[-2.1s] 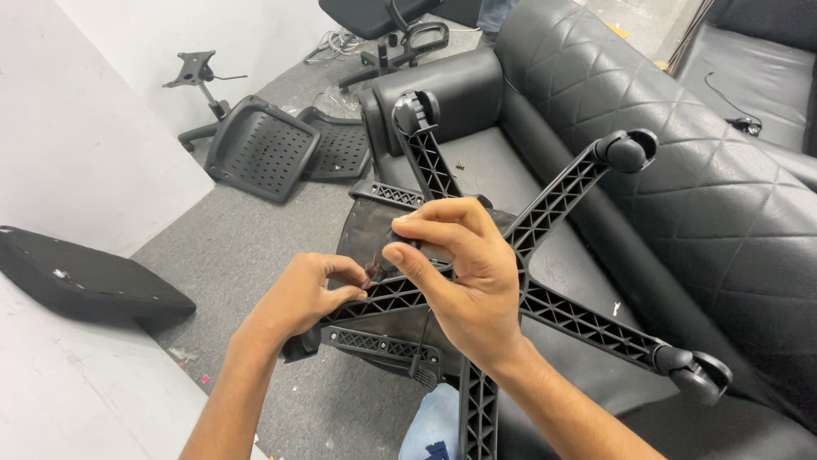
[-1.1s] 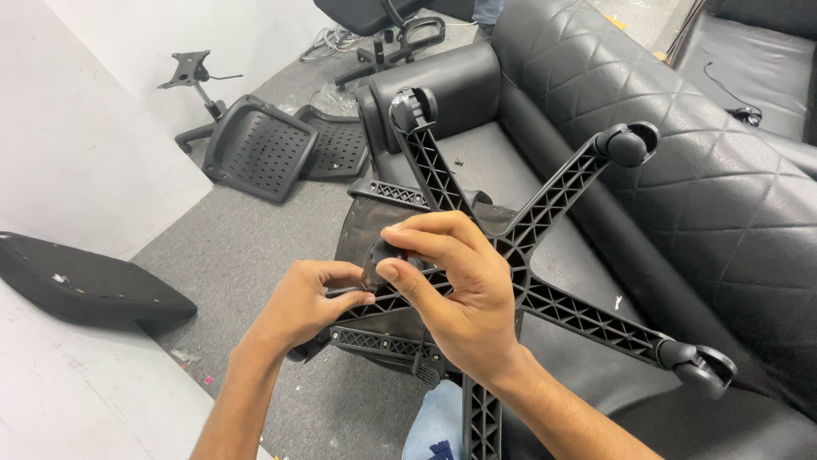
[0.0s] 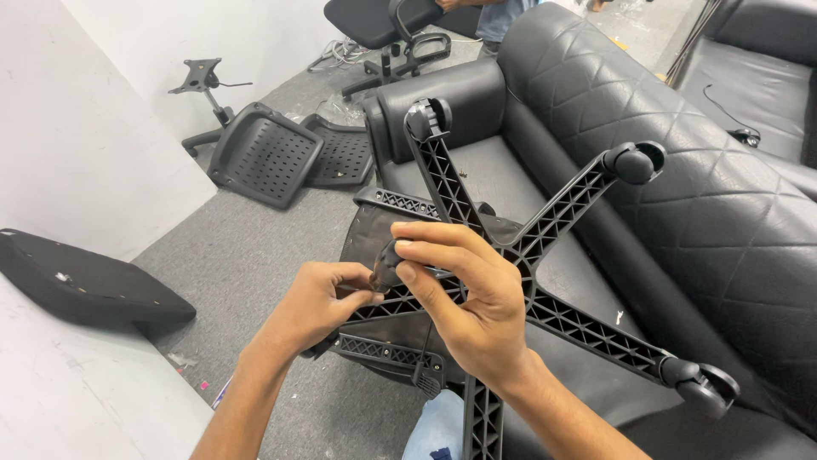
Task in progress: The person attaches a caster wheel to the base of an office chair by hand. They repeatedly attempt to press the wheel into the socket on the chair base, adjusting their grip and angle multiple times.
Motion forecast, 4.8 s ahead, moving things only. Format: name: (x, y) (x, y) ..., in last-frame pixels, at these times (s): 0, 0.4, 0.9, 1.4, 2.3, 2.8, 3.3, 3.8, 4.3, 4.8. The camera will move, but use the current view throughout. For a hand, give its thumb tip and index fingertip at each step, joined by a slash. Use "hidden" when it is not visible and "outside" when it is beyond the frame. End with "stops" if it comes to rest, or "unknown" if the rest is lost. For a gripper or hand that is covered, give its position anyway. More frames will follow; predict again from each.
right hand: (401, 274)/(402, 246) (400, 272)/(402, 246) (394, 289)/(395, 269) (407, 273)/(410, 251) (405, 270)/(407, 246) (402, 271)/(407, 246) (406, 267)/(413, 241) (402, 278)/(410, 250) (413, 272)/(413, 249) (399, 282)/(410, 256)

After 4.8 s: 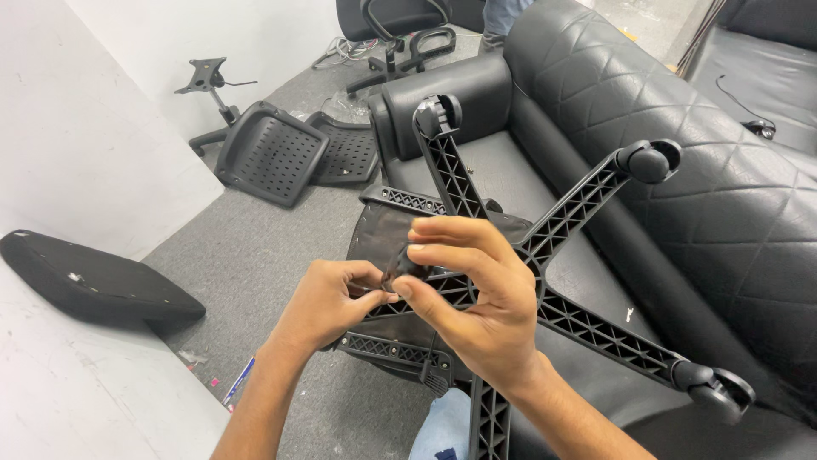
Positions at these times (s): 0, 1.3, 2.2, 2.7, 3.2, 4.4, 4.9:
black-handled screwdriver: (405, 263) (405, 258) (407, 262) (408, 268) (410, 266) (567, 220) (577, 224)
left hand: (387, 297)/(386, 290) (388, 296)/(384, 284) (393, 300)/(386, 286) (384, 304)/(388, 290) (388, 300)/(386, 289) (482, 270)/(489, 255) (508, 268)/(508, 257)
right hand: (404, 280)/(415, 253) (418, 270)/(417, 246) (411, 276)/(419, 253) (410, 291)/(419, 261) (407, 284)/(418, 256) (584, 224)/(609, 192) (587, 231)/(609, 197)

